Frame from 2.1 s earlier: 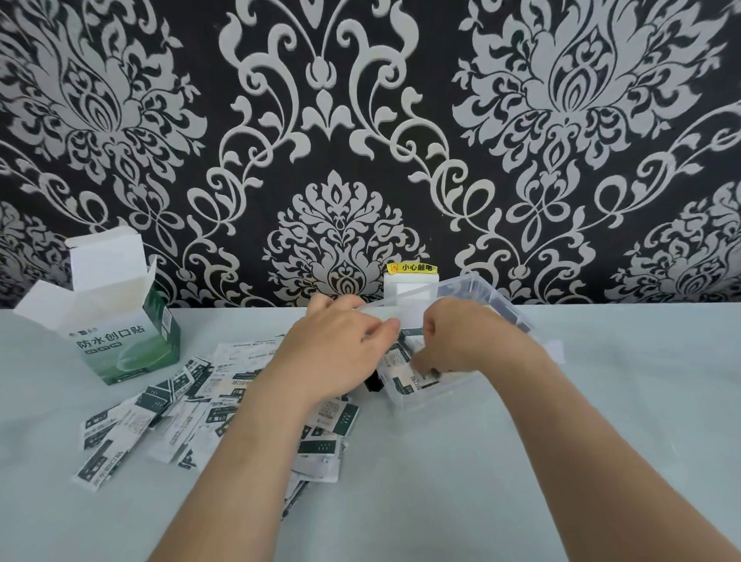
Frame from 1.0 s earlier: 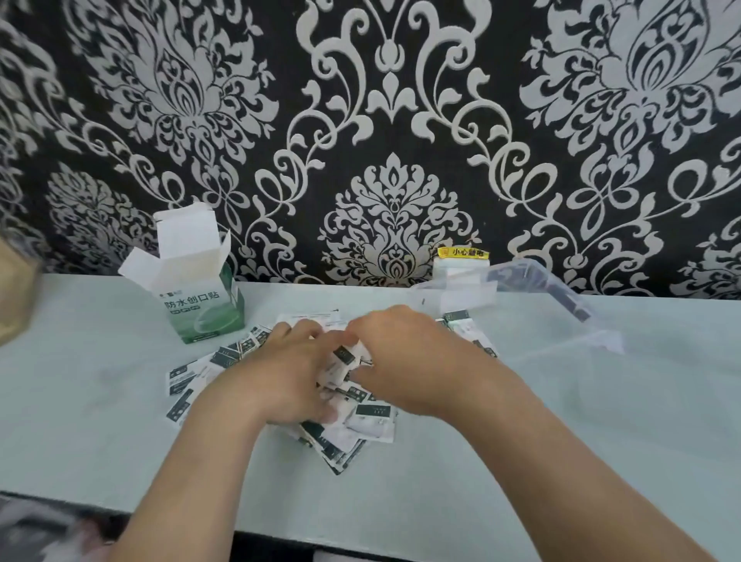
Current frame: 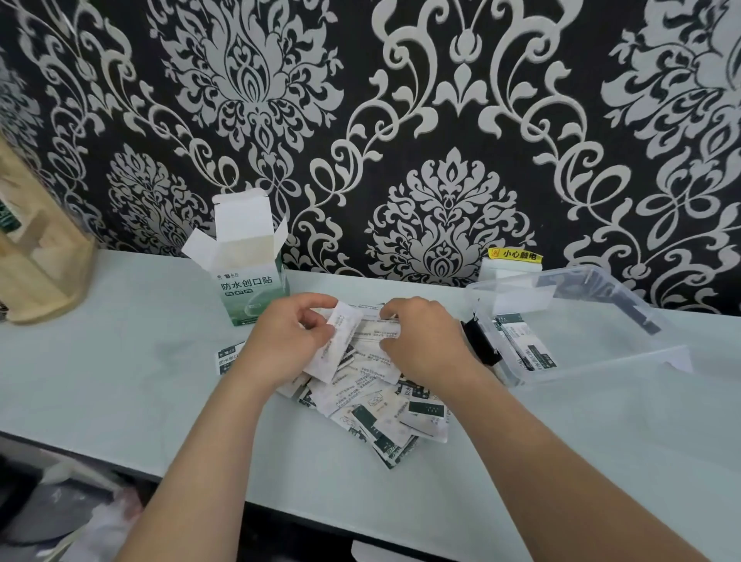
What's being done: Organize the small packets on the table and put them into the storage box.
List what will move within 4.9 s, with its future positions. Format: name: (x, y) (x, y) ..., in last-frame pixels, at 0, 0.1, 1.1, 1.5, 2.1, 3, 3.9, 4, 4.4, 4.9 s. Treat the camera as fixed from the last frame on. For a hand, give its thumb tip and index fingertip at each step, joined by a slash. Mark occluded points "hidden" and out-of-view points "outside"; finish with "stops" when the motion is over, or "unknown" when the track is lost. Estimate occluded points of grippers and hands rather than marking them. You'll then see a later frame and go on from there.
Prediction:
stack of green-and-white bandage packets: (333, 342) (331, 338) (388, 293) (397, 291) (404, 303) (408, 304) (388, 290) (387, 289) (395, 289) (405, 276)
left hand: (333, 323)/(341, 298) (323, 323)/(332, 291) (351, 271)/(358, 245) (380, 307)/(423, 277) (370, 284)/(381, 261) (389, 346)/(409, 335) (370, 270)/(386, 290) (376, 267)/(392, 290) (394, 269)/(400, 280) (363, 237)/(386, 282)
right hand: (387, 331)/(381, 306) (387, 327)/(386, 309) (404, 308)/(392, 300) (406, 294)/(388, 302) (407, 306)/(401, 311) (410, 307)/(397, 301) (399, 287)/(382, 284) (395, 297)/(386, 281) (413, 272)/(391, 285) (440, 266)/(422, 261)

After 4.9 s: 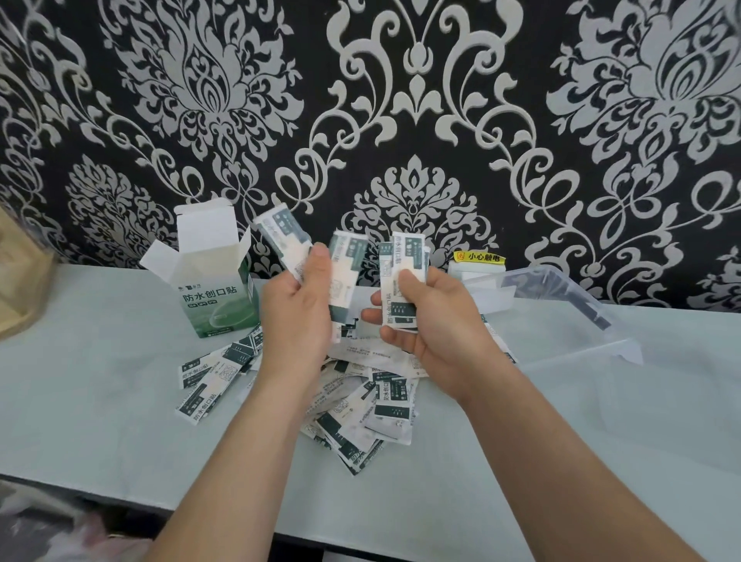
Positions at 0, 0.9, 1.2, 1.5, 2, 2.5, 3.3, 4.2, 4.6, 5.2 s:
stack of green-and-white bandage packets: (365, 282) (386, 278) (386, 314) (407, 310) (449, 309) (422, 281) (422, 294) (509, 272) (527, 279) (516, 322)
left hand: (320, 244)/(346, 288) (369, 242)/(387, 248) (360, 229)/(373, 224) (392, 235)/(383, 212) (482, 363)/(466, 242) (459, 329)/(437, 234) (394, 205)/(386, 263) (548, 323)/(501, 191) (559, 330)/(530, 219) (469, 334)/(504, 348)
right hand: (398, 270)/(382, 266) (369, 276)/(345, 284) (371, 303)/(352, 315) (388, 302)/(376, 307) (420, 299)/(406, 295) (416, 289)/(391, 298) (416, 293)/(398, 304) (504, 278)/(503, 286) (535, 289)/(538, 294) (522, 345)/(537, 319)

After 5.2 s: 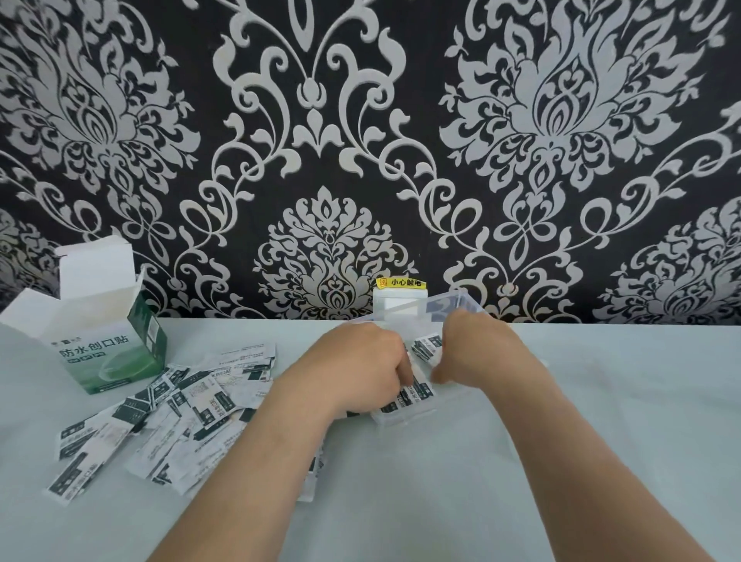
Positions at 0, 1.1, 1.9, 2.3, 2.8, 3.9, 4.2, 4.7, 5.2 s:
stack of green-and-white bandage packets: (427, 352) (429, 372) (420, 367) stops
stack of green-and-white bandage packets: hidden hidden hidden hidden (288, 441) (191, 389) (248, 378) (189, 321) (257, 339)
left hand: (378, 371)/(416, 380) (366, 346)/(410, 348) (334, 340)/(361, 341) (295, 511)/(293, 424) (272, 466)/(264, 459) (177, 415)/(202, 371) (238, 403)/(251, 349) (173, 339)/(168, 306) (254, 356)/(244, 350)
right hand: (437, 374)/(449, 346) (444, 349)/(421, 358) (385, 300)/(353, 312) (277, 458)/(257, 398) (313, 442)/(272, 412) (231, 452)/(247, 436) (241, 365)/(226, 375) (293, 319)/(278, 357) (261, 335)/(259, 367)

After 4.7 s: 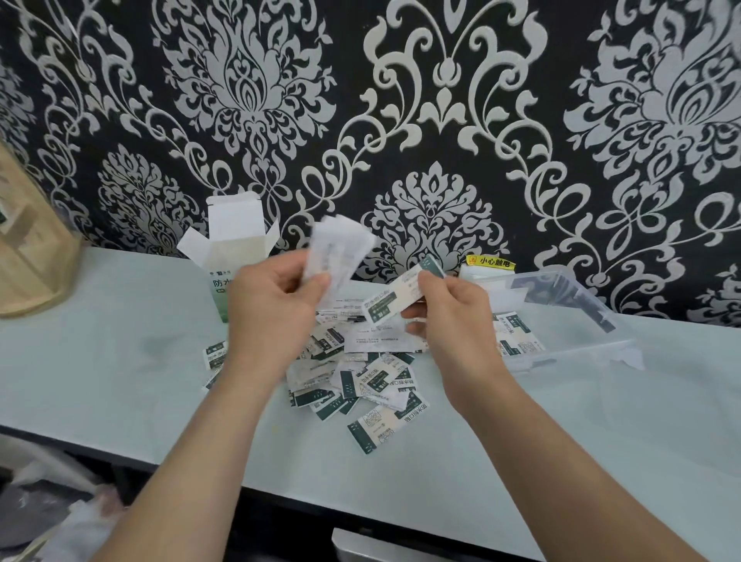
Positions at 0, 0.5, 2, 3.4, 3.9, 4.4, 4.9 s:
stack of green-and-white bandage packets: (342, 261) (396, 283) (424, 310) (406, 288) (449, 303) (471, 285) (515, 284)
left hand: (327, 274)/(336, 243) (393, 296)/(387, 289) (446, 368)/(457, 278) (421, 252)/(418, 257) (478, 353)/(487, 256) (509, 338)/(502, 259) (523, 264)/(516, 260)
right hand: (424, 271)/(405, 303) (396, 281)/(395, 307) (406, 315)/(385, 312) (397, 314)/(426, 318) (447, 292)/(429, 289) (474, 295)/(486, 300) (535, 312)/(548, 313)

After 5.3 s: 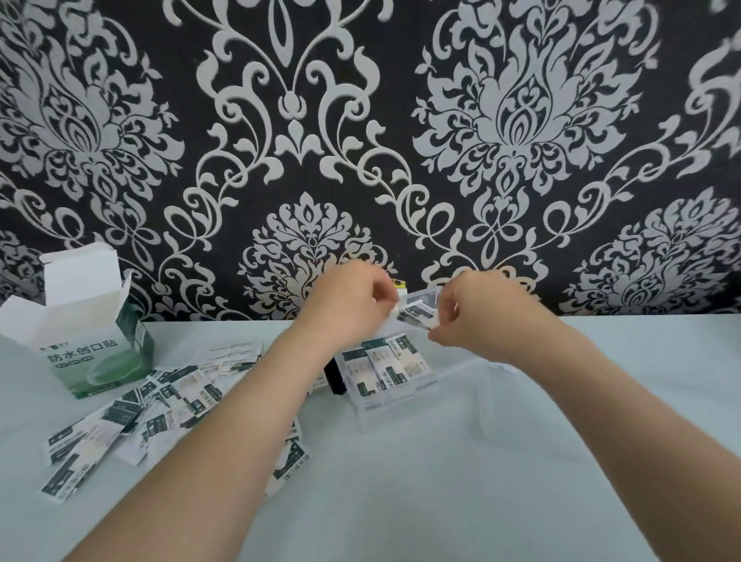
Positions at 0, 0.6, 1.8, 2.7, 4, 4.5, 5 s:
stack of green-and-white bandage packets: (418, 313) (415, 351) (427, 349) stops
stack of green-and-white bandage packets: hidden hidden hidden (258, 443) (233, 363) (237, 348) (273, 334)
left hand: (391, 296)/(402, 297) (381, 356)/(417, 363) (334, 313)/(366, 323) (233, 436)/(261, 420) (230, 365)/(234, 364) (218, 349)/(217, 343) (275, 373)/(277, 356)
right hand: (430, 330)/(449, 325) (430, 351)/(423, 331) (368, 299)/(366, 305) (274, 427)/(260, 420) (294, 337)/(265, 341) (269, 352)/(236, 351) (258, 342)/(239, 362)

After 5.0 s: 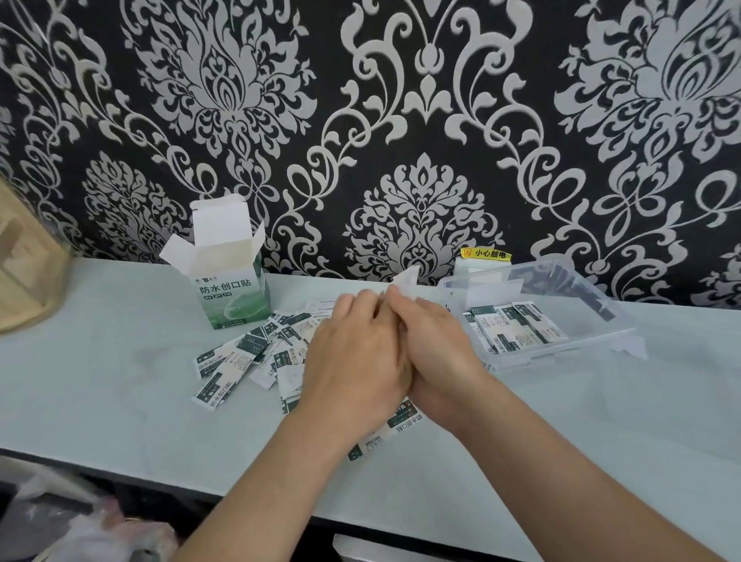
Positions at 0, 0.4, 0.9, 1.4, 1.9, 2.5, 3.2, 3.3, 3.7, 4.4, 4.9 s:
stack of green-and-white bandage packets: (402, 285) (410, 370) (382, 319) (364, 353) (374, 337) (401, 299) (368, 320) (366, 330) (391, 321) (398, 300) (408, 307)
left hand: (408, 320)/(399, 308) (435, 417)/(430, 274) (330, 387)/(326, 340) (308, 392)/(319, 375) (302, 349)/(320, 343) (397, 353)/(414, 329) (347, 297)/(355, 320) (346, 295)/(340, 326) (379, 267)/(363, 303) (388, 261)/(401, 295) (427, 262)/(403, 307)
right hand: (388, 291)/(365, 309) (378, 327)/(369, 336) (375, 333)/(367, 340) (352, 392)/(362, 378) (362, 354)/(379, 362) (385, 304)/(357, 318) (347, 341)/(355, 331) (353, 325)/(369, 318) (388, 293)/(366, 303) (412, 254)/(419, 283) (406, 342)/(430, 342)

